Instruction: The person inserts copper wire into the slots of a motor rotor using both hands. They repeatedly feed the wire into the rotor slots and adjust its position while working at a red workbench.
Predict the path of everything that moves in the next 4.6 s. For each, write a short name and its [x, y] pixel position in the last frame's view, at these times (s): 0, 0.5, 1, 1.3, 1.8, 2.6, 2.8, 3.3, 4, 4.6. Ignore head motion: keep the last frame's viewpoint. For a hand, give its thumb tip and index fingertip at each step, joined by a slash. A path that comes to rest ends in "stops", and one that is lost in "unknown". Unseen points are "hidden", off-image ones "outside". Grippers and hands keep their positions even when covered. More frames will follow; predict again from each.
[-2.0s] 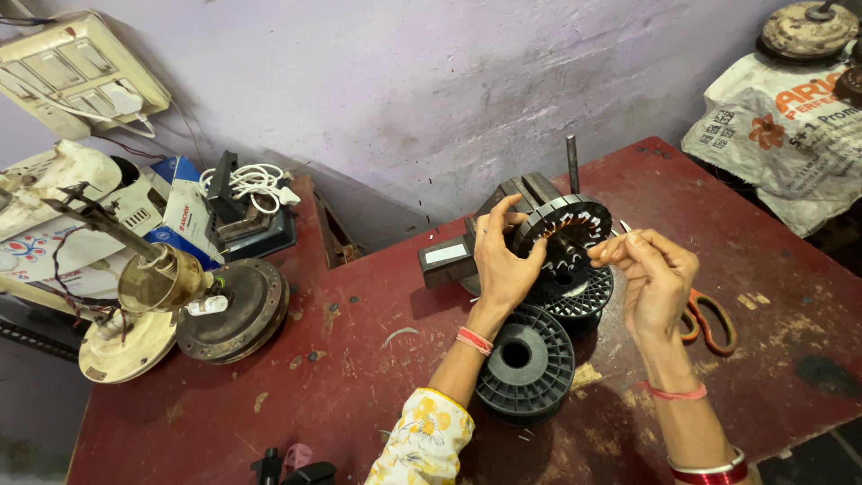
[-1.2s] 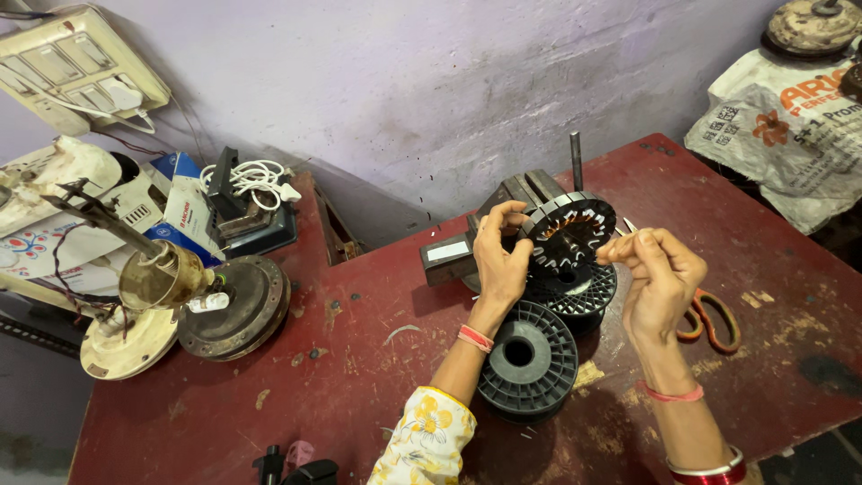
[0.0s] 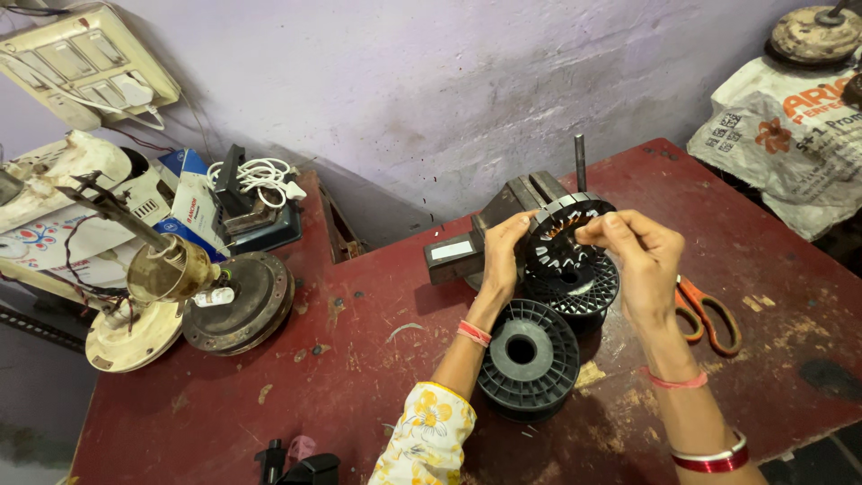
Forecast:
thin copper wire: [574, 237] [562, 232] [559, 233] [556, 232] [538, 250] [546, 254] [550, 257] [556, 242] [549, 240] [548, 239]
left hand: [522, 221]/[542, 215] [552, 232]/[554, 200] [535, 202]/[531, 195] [530, 205]/[526, 199] [513, 216]/[512, 217] [519, 223]/[513, 229] [516, 228]/[512, 234] [532, 237]/[526, 243] [517, 220]/[515, 226] [518, 216]/[514, 220]
right hand: [610, 218]/[592, 226] [608, 245]/[598, 259] [609, 251]/[592, 257] [610, 250]/[597, 259] [546, 258]/[552, 240] [564, 266]/[562, 262] [568, 265]/[567, 262] [576, 259]/[576, 233] [562, 248]/[565, 240] [560, 247]/[562, 240]

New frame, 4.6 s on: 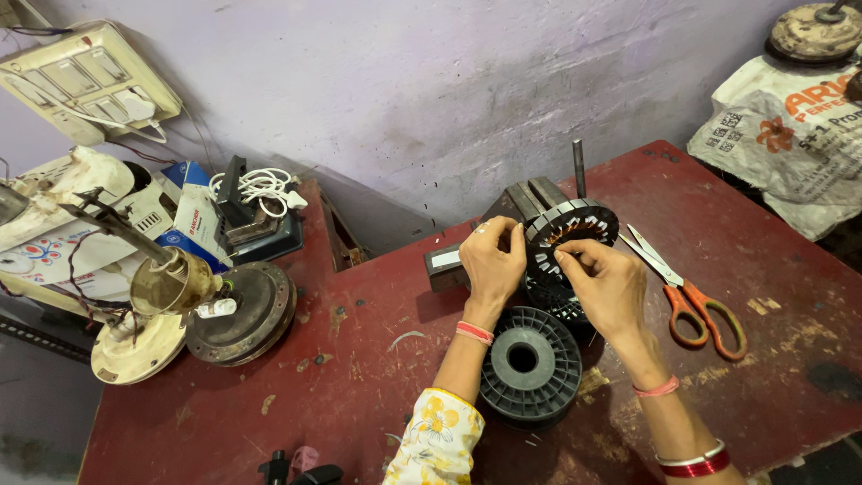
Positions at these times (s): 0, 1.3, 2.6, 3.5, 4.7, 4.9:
thin copper wire: [548, 247] [564, 243] [582, 254] [579, 292] [551, 256] [560, 249]
left hand: [517, 224]/[514, 229] [519, 230]/[536, 210] [524, 220]/[529, 231] [538, 235]/[536, 230] [551, 241]/[540, 225] [551, 241]/[540, 227]
right hand: [561, 254]/[563, 248] [580, 249]/[575, 243] [606, 260]/[596, 259] [612, 336]/[607, 348] [553, 260]/[569, 253] [568, 250]/[569, 248]

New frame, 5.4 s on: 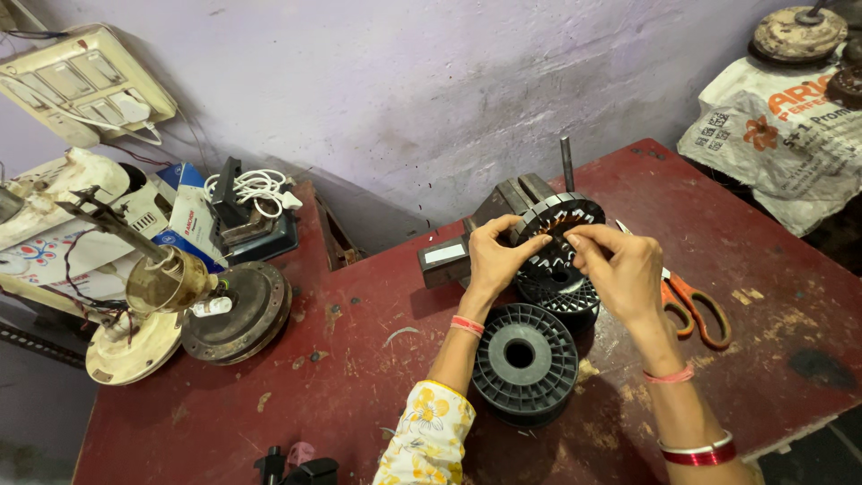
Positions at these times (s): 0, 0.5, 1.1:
right hand: [576, 235]/[571, 231] [569, 246]/[566, 245] [565, 257]/[566, 253]

